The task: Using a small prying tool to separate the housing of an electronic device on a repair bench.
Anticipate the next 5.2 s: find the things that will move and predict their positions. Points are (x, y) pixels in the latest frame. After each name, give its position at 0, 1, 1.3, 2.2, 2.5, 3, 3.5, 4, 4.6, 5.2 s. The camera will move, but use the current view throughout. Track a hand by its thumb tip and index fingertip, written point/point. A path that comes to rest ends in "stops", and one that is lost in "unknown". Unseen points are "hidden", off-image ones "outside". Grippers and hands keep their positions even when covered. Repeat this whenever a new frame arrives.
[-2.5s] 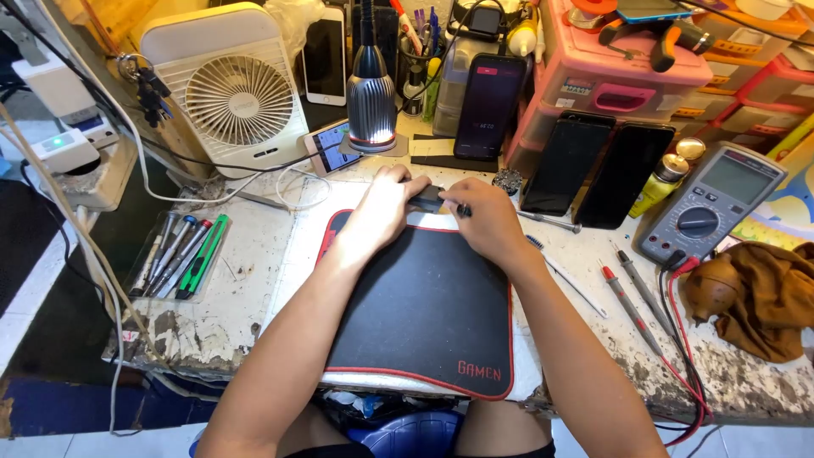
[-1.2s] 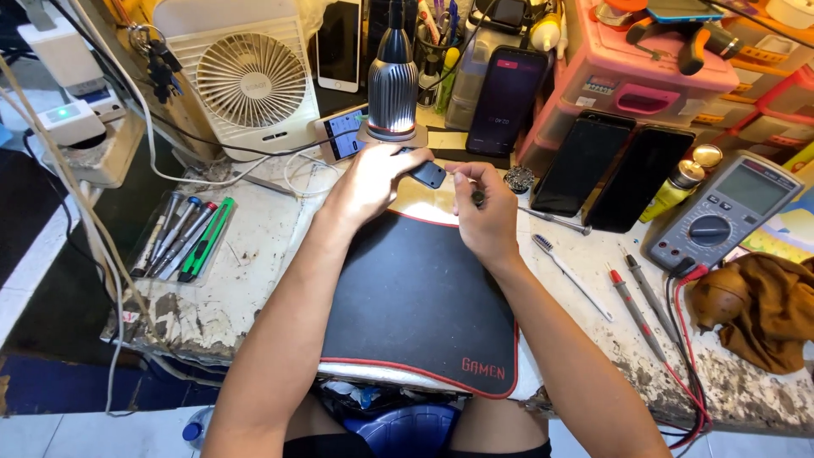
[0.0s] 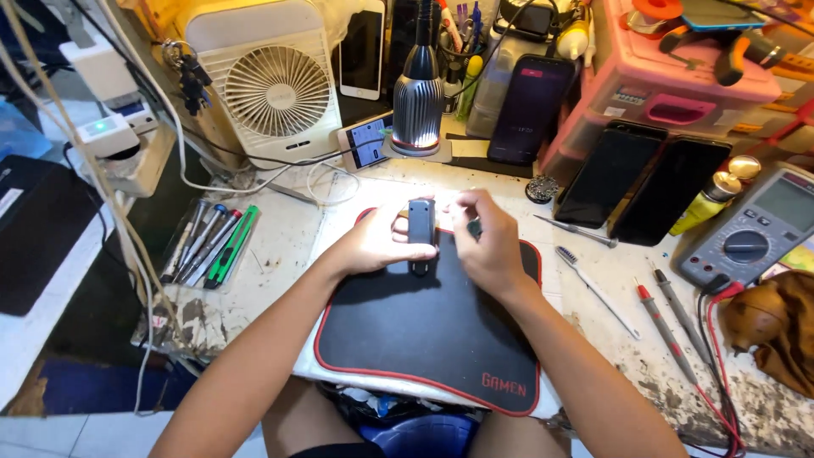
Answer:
black plastic power adapter: (421, 232) (419, 244) (414, 244) (409, 262) (409, 263) (409, 260) (410, 259) (411, 243) (410, 248) (427, 223)
small blue-handled screwdriver: (474, 228) (463, 237) (463, 242) (456, 259) (457, 260) (451, 258) (455, 257) (478, 229) (457, 243) (482, 226)
left hand: (437, 258)/(432, 197) (423, 262)/(428, 212) (419, 269)/(426, 224) (426, 250)/(424, 245) (425, 254)/(423, 246) (423, 250)/(421, 247) (429, 257)/(422, 242) (411, 263)/(433, 225) (423, 241)/(432, 193) (419, 240)/(431, 211)
right hand: (456, 209)/(454, 202) (442, 214)/(437, 214) (442, 217)/(437, 217) (435, 238)/(431, 234) (435, 240)/(434, 234) (429, 236)/(424, 234) (433, 236)/(427, 233) (457, 216)/(451, 217) (430, 250)/(416, 225) (453, 223)/(444, 195)

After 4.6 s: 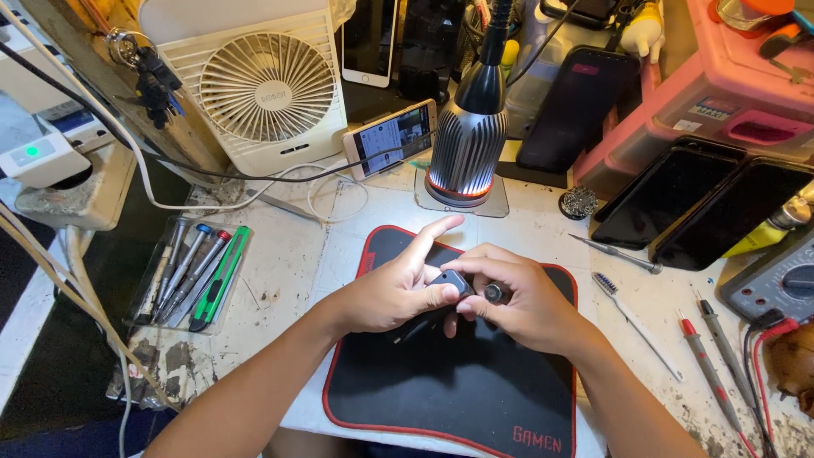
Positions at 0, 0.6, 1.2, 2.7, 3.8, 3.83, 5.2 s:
black plastic power adapter: (439, 295) (457, 263) (456, 273) (427, 255) (428, 264) (428, 264) (429, 255)
small blue-handled screwdriver: (496, 291) (525, 271) (508, 278) (469, 283) (469, 292) (469, 291) (519, 263)
left hand: (456, 292)/(463, 225) (448, 285)/(461, 244) (461, 293)/(466, 262) (442, 268)/(432, 242) (444, 274)/(450, 261) stops
right hand: (462, 298)/(446, 267) (489, 263)/(480, 230) (465, 277)/(463, 247) (452, 280)/(446, 229) (455, 281)/(446, 235) (455, 281)/(447, 236) (524, 269)/(540, 271)

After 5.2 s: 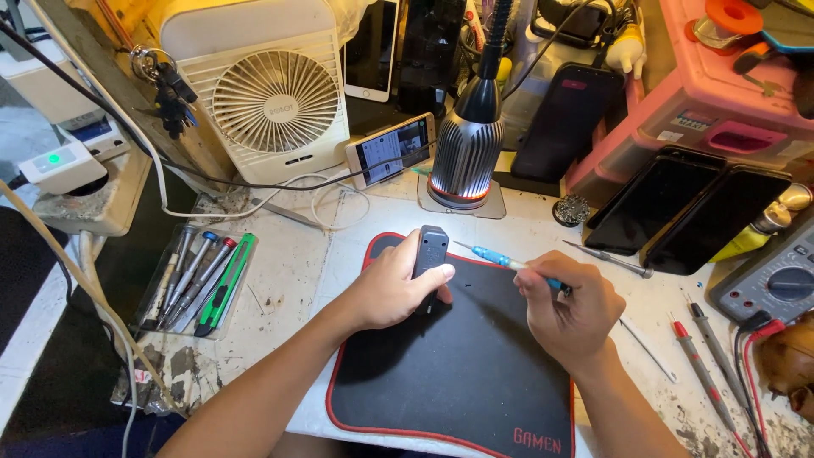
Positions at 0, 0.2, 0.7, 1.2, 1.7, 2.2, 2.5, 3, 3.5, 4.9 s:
black plastic power adapter: (430, 258) (431, 257) (422, 244) (421, 242) (424, 243) (423, 243) (423, 241) (420, 239) (417, 237) (461, 255)
small blue-handled screwdriver: (515, 265) (502, 275) (489, 269) (472, 258) (489, 267) (484, 268) (483, 265) (486, 263) (468, 253) (506, 249)
left hand: (443, 272)/(447, 268) (445, 272)/(447, 269) (433, 253)/(414, 245) (432, 250)/(411, 236) (432, 254)/(414, 244) (433, 252)/(415, 246) (434, 250)/(414, 246) (434, 249)/(410, 252) (437, 246)/(409, 255) (452, 269)/(451, 234)
right hand: (520, 269)/(536, 271) (503, 280)/(510, 283) (486, 267)/(495, 265) (486, 267)/(475, 272) (483, 262)/(480, 273) (476, 266)/(477, 264) (478, 264)/(473, 257) (476, 255)/(471, 263) (478, 249)/(462, 267) (477, 272)/(479, 235)

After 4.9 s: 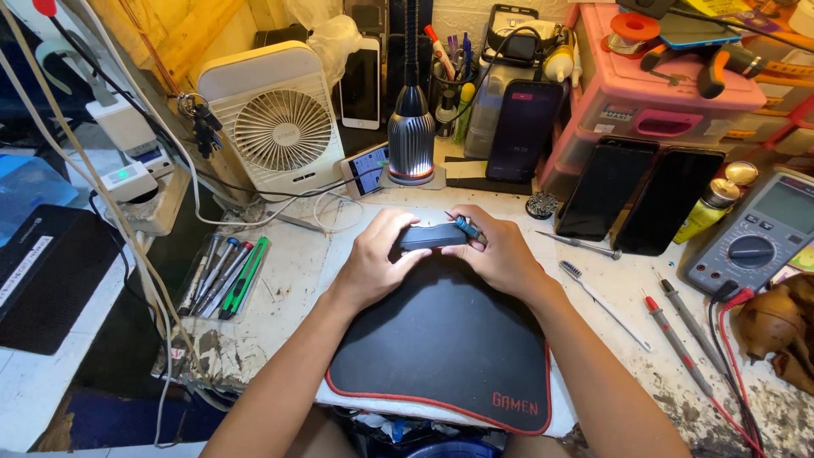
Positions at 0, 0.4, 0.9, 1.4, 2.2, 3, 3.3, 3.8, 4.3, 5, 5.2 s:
black plastic power adapter: (432, 237) (433, 243) (427, 222) (394, 223) (401, 229) (419, 249) (421, 254) (423, 257) (404, 237) stops
small blue-handled screwdriver: (471, 230) (463, 238) (469, 235) (464, 239) (451, 263) (452, 237) (448, 237) (453, 231) (453, 239) (452, 244) (447, 244)
left hand: (426, 249)/(421, 219) (422, 250)/(423, 229) (425, 239)/(397, 187) (403, 217)/(393, 192) (412, 225)/(402, 205) (432, 247)/(428, 230) (431, 253)/(426, 238) (436, 261)/(429, 236) (416, 235)/(407, 211) (417, 242)/(407, 213) (417, 243)/(405, 213)
right hand: (448, 252)/(447, 219) (444, 253)/(445, 232) (447, 231)/(449, 252) (455, 243)/(449, 250) (451, 270)/(443, 265) (437, 239)/(432, 230) (435, 240)/(428, 236) (440, 248)/(448, 226) (453, 242)/(443, 227) stops

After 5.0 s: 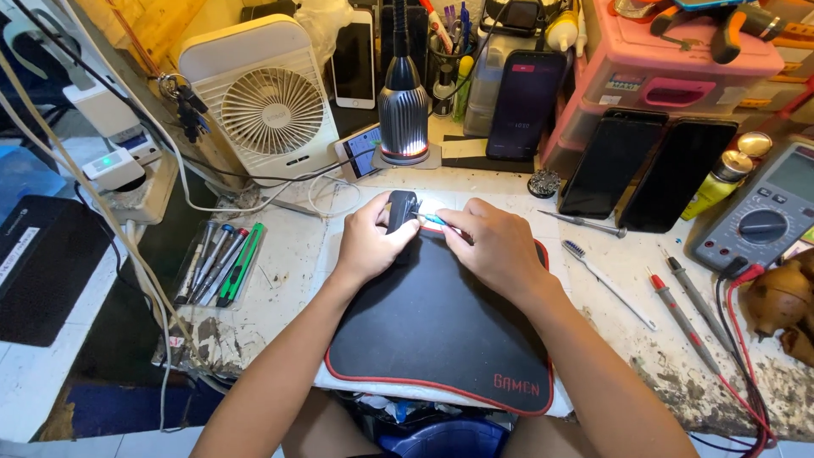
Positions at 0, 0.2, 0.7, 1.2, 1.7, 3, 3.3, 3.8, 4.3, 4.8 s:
small blue-handled screwdriver: (448, 226) (443, 227) (449, 229) (439, 227) (439, 227) (439, 236) (426, 235) (423, 229) (426, 230) (456, 223)
right hand: (448, 228)/(438, 212) (448, 229)/(440, 209) (441, 229)/(445, 217) (448, 223)/(453, 234) (446, 217)/(455, 237) (427, 240)/(428, 228) (433, 234)/(419, 253) (428, 231)/(419, 248) (429, 231)/(425, 244) (462, 231)/(450, 217)

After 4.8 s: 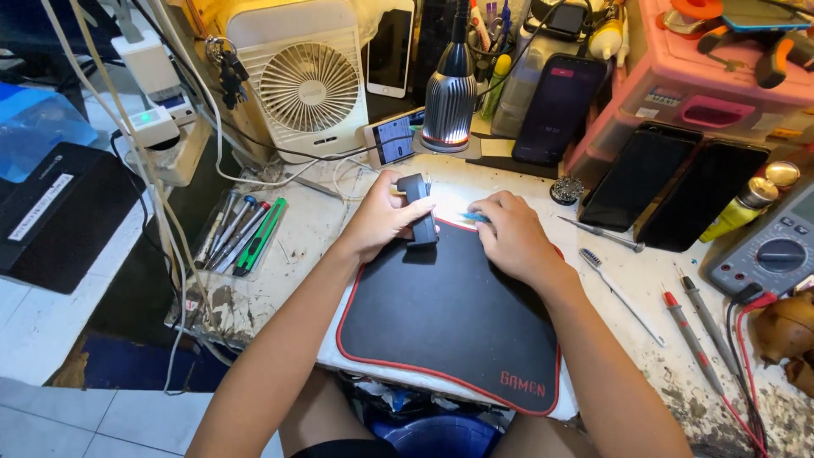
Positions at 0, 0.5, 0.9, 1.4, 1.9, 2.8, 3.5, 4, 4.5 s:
black plastic power adapter: (418, 211) (432, 218) (429, 212) (442, 232) (433, 219) (434, 212) (431, 224) (427, 216) (431, 223)
left hand: (439, 201)/(418, 185) (448, 206)/(437, 189) (440, 195)/(435, 178) (447, 217)/(461, 202) (431, 195)/(451, 187) (430, 187)/(425, 181) (436, 197)/(450, 190) (429, 189)/(445, 184) (434, 196)/(450, 192)
right hand: (482, 226)/(472, 211) (474, 217)/(457, 189) (464, 213)/(458, 196) (462, 209)/(464, 193) (469, 205)/(458, 192) (464, 209)/(458, 203) (472, 212)/(457, 208) (460, 215)/(467, 194) (468, 210)/(456, 198)

